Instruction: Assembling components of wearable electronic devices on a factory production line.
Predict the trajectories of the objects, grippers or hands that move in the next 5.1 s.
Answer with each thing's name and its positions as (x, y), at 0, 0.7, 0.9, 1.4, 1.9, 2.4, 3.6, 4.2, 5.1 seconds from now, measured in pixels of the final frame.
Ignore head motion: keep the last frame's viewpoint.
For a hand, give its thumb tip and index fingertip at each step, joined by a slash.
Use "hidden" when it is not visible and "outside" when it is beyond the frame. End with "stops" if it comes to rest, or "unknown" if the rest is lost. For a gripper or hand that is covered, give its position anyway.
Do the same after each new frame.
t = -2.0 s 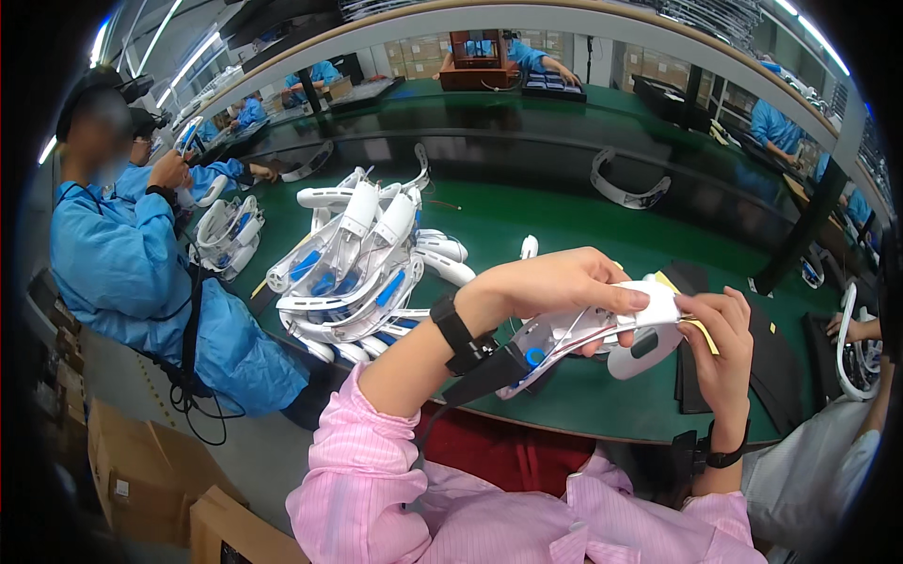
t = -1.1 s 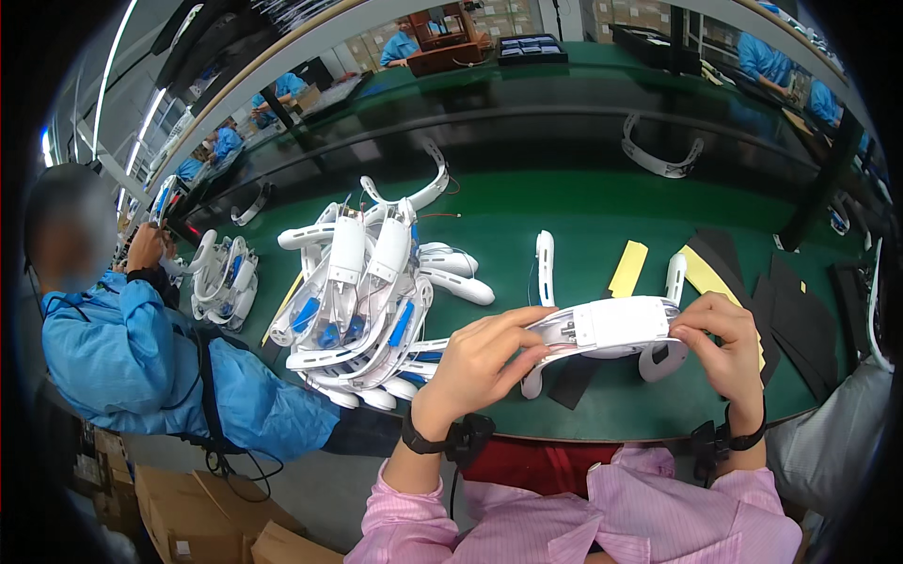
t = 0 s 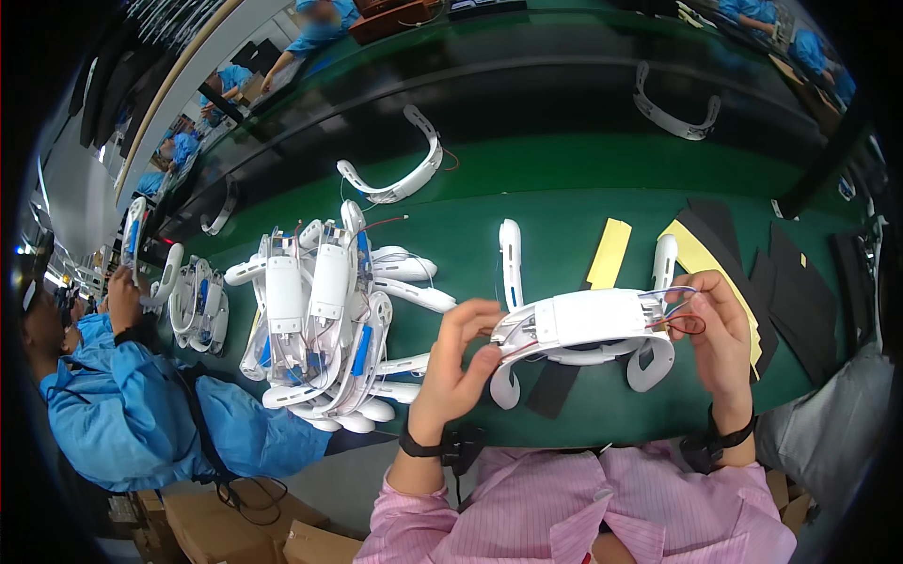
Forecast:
white U-shaped neck fan: (590, 317) (586, 350) (592, 330) (615, 462) (568, 258) (572, 241) (698, 169) stops
white U-shaped neck fan: (404, 188) (404, 188) (404, 188) (404, 188) (404, 188) (404, 188) (569, 149) (600, 412) (571, 386)
left hand: (497, 347)/(490, 311) (506, 381)/(509, 355) (514, 361)/(516, 336) (668, 405)/(669, 404) (619, 273)/(621, 253) (605, 194)/(605, 181) (571, 166)/(556, 150) (652, 343)/(628, 361) (492, 385)/(491, 374)
right hand: (695, 296)/(683, 288) (686, 330)/(681, 321) (699, 306)/(692, 301) (711, 314)/(710, 304) (638, 258)/(631, 240) (619, 224)/(612, 219) (687, 353)/(681, 344) (710, 336)/(714, 319) (665, 369)/(656, 345)

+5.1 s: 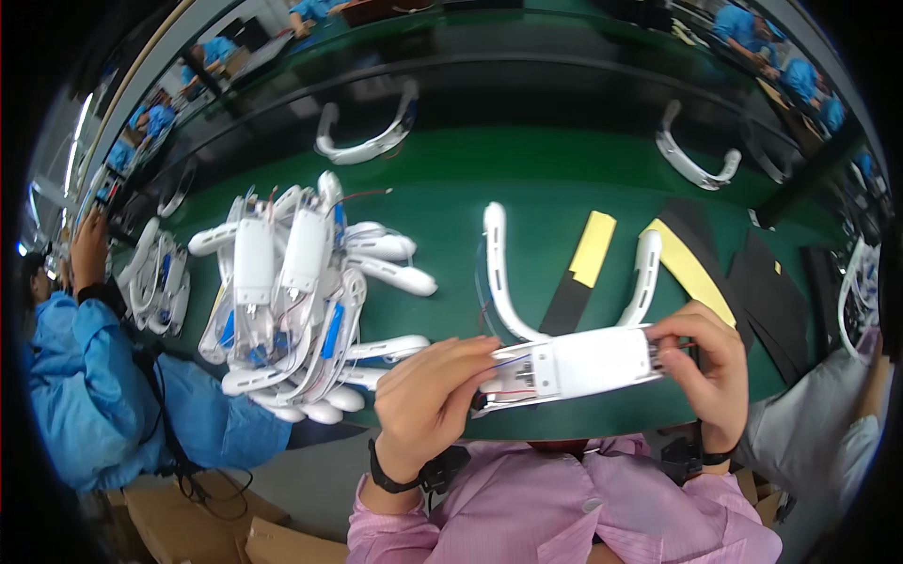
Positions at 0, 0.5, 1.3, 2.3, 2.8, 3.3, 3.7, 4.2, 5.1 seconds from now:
white U-shaped neck fan: (593, 362) (624, 381) (598, 386) (707, 372) (535, 243) (523, 271) (523, 258) (535, 258) (403, 140)
left hand: (486, 368)/(488, 355) (489, 383)/(500, 367) (508, 395)/(509, 376) (733, 411)/(692, 405) (627, 270)/(622, 250) (575, 189)/(580, 210) (570, 173)/(570, 201) (582, 172)/(581, 200) (398, 112)/(401, 103)
right hand: (663, 356)/(656, 332) (731, 313)/(709, 352) (683, 321)/(669, 337) (766, 288)/(762, 275) (647, 275)/(641, 256) (589, 304)/(590, 290) (594, 338)/(616, 291) (603, 327)/(612, 302) (680, 381)/(678, 373)

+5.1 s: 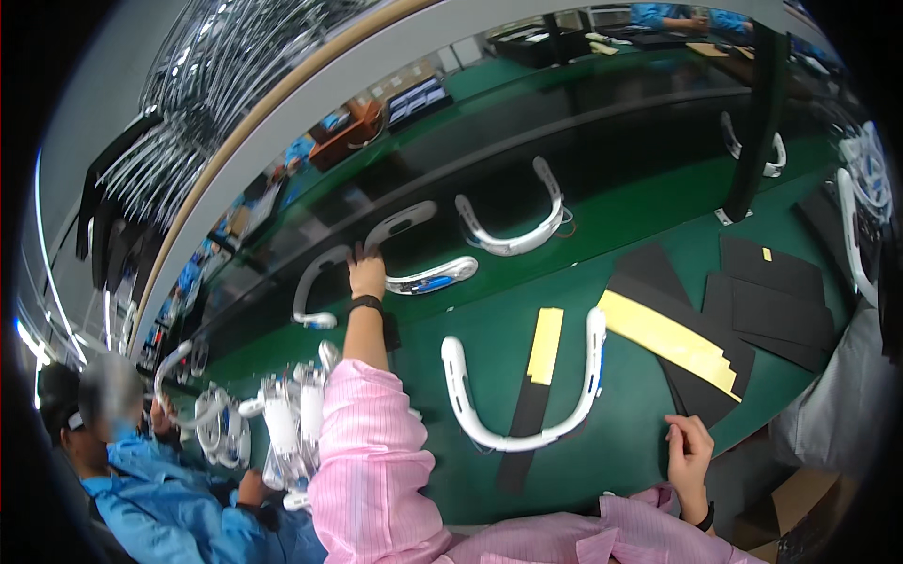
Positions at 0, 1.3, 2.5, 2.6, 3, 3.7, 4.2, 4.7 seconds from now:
white U-shaped neck fan: (392, 279) (659, 173) stops
white U-shaped neck fan: (518, 244) (503, 464) (522, 541) outside (531, 522) (500, 438) (471, 441) (476, 405)
left hand: (377, 262)/(378, 251) (466, 460)/(466, 435) (532, 555)/(553, 491) outside/(563, 550) (536, 550)/(561, 515) (522, 484)/(499, 444) (530, 400)/(498, 379) (496, 336)/(471, 382)
right hand: (676, 427)/(670, 421) (623, 444)/(616, 432) (645, 398)/(632, 401) (637, 413)/(624, 415) (629, 513)/(616, 486) (537, 455)/(529, 437) (495, 466)/(482, 461) (505, 481)/(496, 477)

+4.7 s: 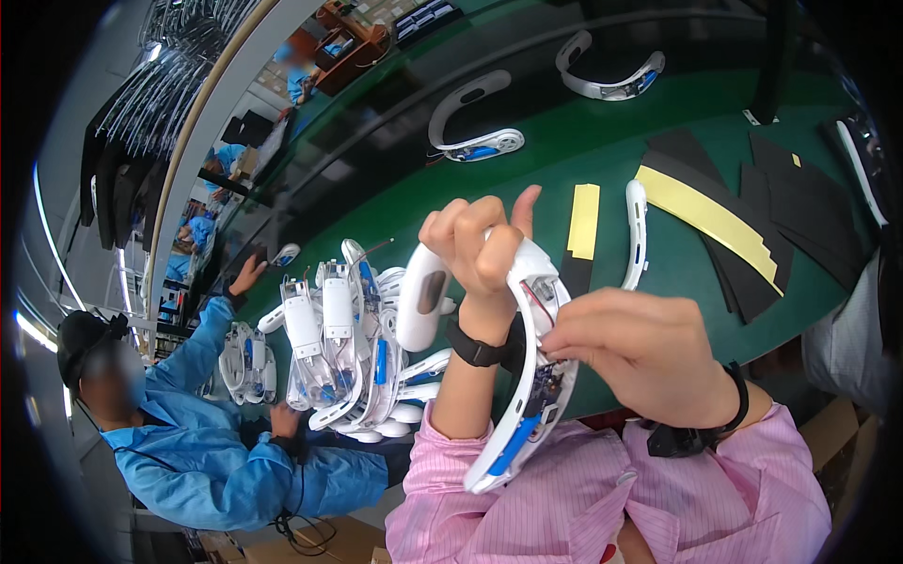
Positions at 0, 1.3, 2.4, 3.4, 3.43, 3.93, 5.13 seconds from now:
white U-shaped neck fan: (519, 275) (520, 272) (519, 253) (435, 135) stops
white U-shaped neck fan: (440, 133) (440, 133) (440, 133) (581, 85) (576, 82) (482, 366) (508, 325)
left hand: (537, 193)/(514, 239) (514, 179)/(497, 223) (530, 188)/(520, 204) (583, 103)/(577, 85) (589, 102)/(580, 84) (591, 330)/(575, 284) (513, 366)/(498, 362)
right hand: (566, 348)/(557, 339) (568, 371)/(555, 344) (555, 357)/(542, 335) (716, 334)/(713, 323) (718, 329)/(714, 318) (630, 315)/(620, 293) (656, 275)/(638, 224)

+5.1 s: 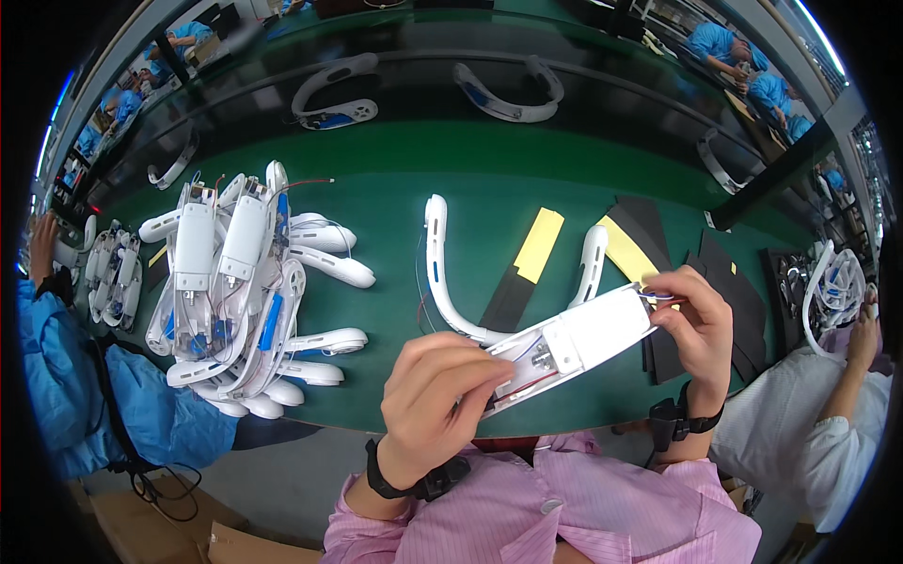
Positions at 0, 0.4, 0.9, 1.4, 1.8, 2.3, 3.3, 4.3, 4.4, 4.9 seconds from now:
white U-shaped neck fan: (595, 330) (606, 340) (677, 435) (603, 373) (592, 322) (583, 315) (518, 263) (394, 109) stops
white U-shaped neck fan: (305, 103) (305, 103) (305, 103) (305, 103) (305, 103) (305, 103) (305, 103) (487, 90) (491, 88) (664, 258)
left hand: (496, 373)/(495, 366) (597, 272)/(584, 276) (659, 464)/(642, 451) (596, 317)/(596, 298) (559, 256)/(569, 271) (543, 245)/(539, 287) (530, 300)/(543, 279) (477, 99)/(484, 98) (486, 94)/(491, 94) (667, 229)/(614, 234)
right hand: (649, 319)/(654, 272) (680, 285)/(676, 291) (711, 384)/(709, 376) (616, 349)/(619, 326) (578, 363)/(562, 350) (548, 368)/(553, 347) (598, 329)/(581, 312) (624, 388)/(624, 379) (623, 388)/(622, 379) (686, 365)/(742, 291)

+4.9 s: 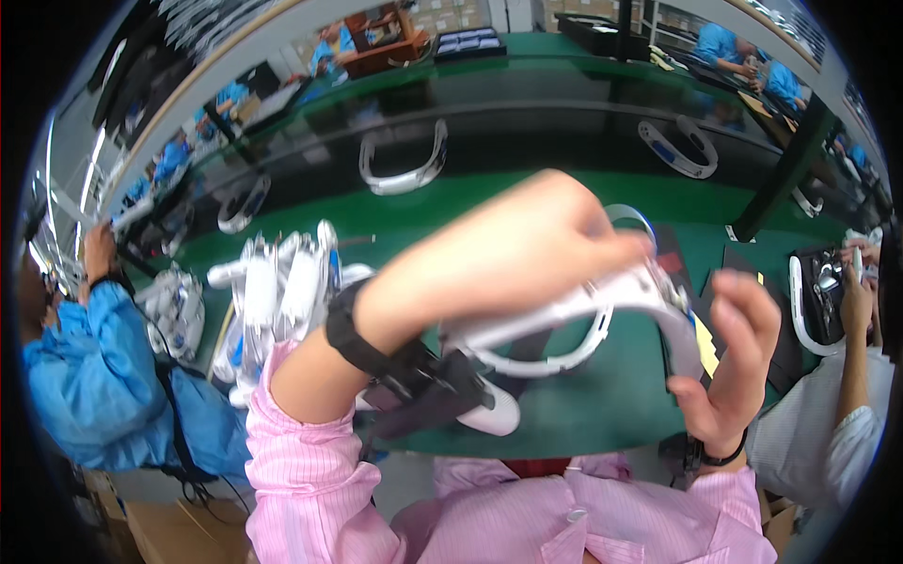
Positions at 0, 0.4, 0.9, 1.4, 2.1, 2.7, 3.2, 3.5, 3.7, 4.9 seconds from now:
white U-shaped neck fan: (593, 289) (496, 412) (467, 399) (478, 395) (574, 402) (605, 361) (556, 341) (544, 339) (544, 342) (535, 335)
left hand: (633, 257)/(591, 269) (537, 408)/(546, 318) (500, 416)/(491, 406) (494, 424)/(487, 409) (622, 312)/(637, 385) (612, 347)/(640, 300) (574, 290)/(563, 309) (567, 284)/(547, 309) (563, 284)/(539, 319) (557, 326)/(534, 350)
right hand: (662, 383)/(709, 304) (638, 355)/(641, 347) (637, 334)/(638, 330) (653, 322)/(649, 319) (653, 322)/(643, 314) (652, 348)/(650, 327) (562, 349)/(561, 339) (554, 369)/(546, 362) (551, 391)/(544, 381) (542, 430)/(543, 396)

